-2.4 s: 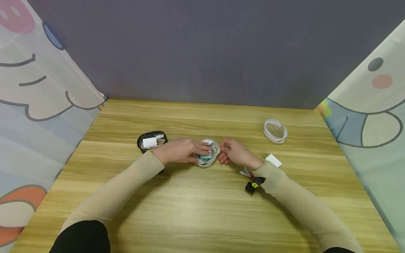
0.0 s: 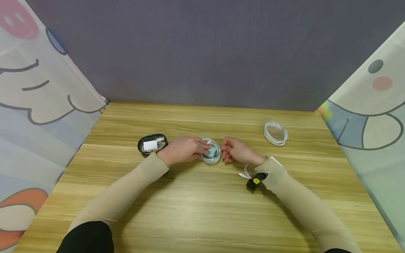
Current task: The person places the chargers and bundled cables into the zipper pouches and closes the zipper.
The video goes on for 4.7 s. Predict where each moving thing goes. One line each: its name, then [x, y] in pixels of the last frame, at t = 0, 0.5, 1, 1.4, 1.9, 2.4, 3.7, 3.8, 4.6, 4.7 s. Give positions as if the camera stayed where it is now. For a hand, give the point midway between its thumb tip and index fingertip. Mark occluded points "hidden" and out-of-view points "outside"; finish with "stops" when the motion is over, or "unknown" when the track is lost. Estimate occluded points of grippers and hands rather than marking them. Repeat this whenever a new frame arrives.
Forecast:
right hand: [222, 151] [223, 153] [224, 160] [223, 160] [225, 149] [226, 148] [222, 164] [222, 163] [227, 157] [230, 154]

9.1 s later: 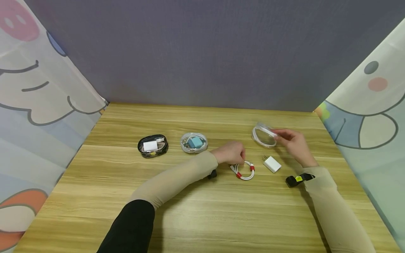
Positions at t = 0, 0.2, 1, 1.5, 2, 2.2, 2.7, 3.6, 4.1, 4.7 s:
clear zipper pouch with white trim: [265, 135] [265, 136] [263, 137] [261, 137] [260, 138] [260, 138] [259, 138] stops
coiled white cable with red ties: [244, 170] [242, 169] [249, 154] [251, 145] [256, 142] [257, 142] [258, 141] [258, 143] stops
left hand: [242, 165] [240, 164] [246, 148] [247, 140] [252, 137] [252, 135] [257, 137] [252, 141] [256, 144] [273, 161]
right hand: [276, 135] [276, 136] [275, 136] [272, 137] stops

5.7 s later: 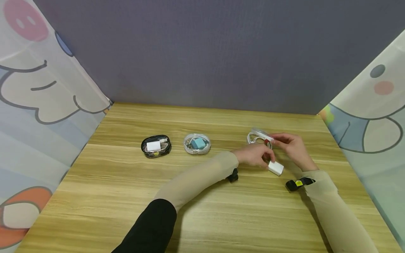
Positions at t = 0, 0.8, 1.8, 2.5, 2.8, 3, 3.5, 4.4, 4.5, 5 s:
clear zipper pouch with white trim: [259, 139] [261, 138] [260, 142] [257, 142] [256, 143] [255, 143] [254, 145] [250, 152] stops
white charger: [276, 167] [270, 158] [258, 143] [255, 144] [255, 144] [255, 144] [253, 145] [249, 152] stops
left hand: [274, 169] [269, 158] [258, 141] [249, 133] [252, 135] [253, 136] [251, 140] [247, 148] stops
right hand: [274, 139] [274, 139] [273, 139] [268, 145] [263, 150] [262, 153] [270, 142] [261, 149] stops

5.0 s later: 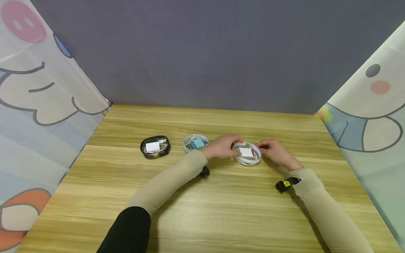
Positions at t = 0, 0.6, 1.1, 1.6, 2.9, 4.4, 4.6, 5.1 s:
clear zipper pouch with white trim: [247, 153] [243, 157] [238, 162] [235, 162] [235, 162] [233, 159] stops
left hand: [244, 150] [242, 158] [237, 165] [233, 169] [233, 169] [231, 164] stops
right hand: [258, 150] [254, 153] [247, 157] [247, 160] [250, 173] [250, 162] [250, 165] [248, 171]

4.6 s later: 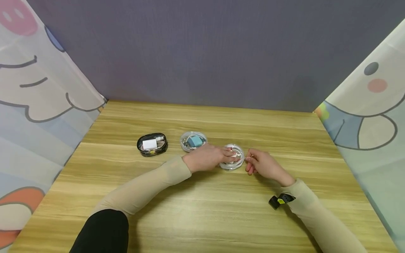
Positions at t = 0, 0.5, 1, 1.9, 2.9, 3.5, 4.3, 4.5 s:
right hand: [248, 163] [246, 169] [246, 166] [245, 161] [245, 168] [248, 168] [245, 178] [248, 173]

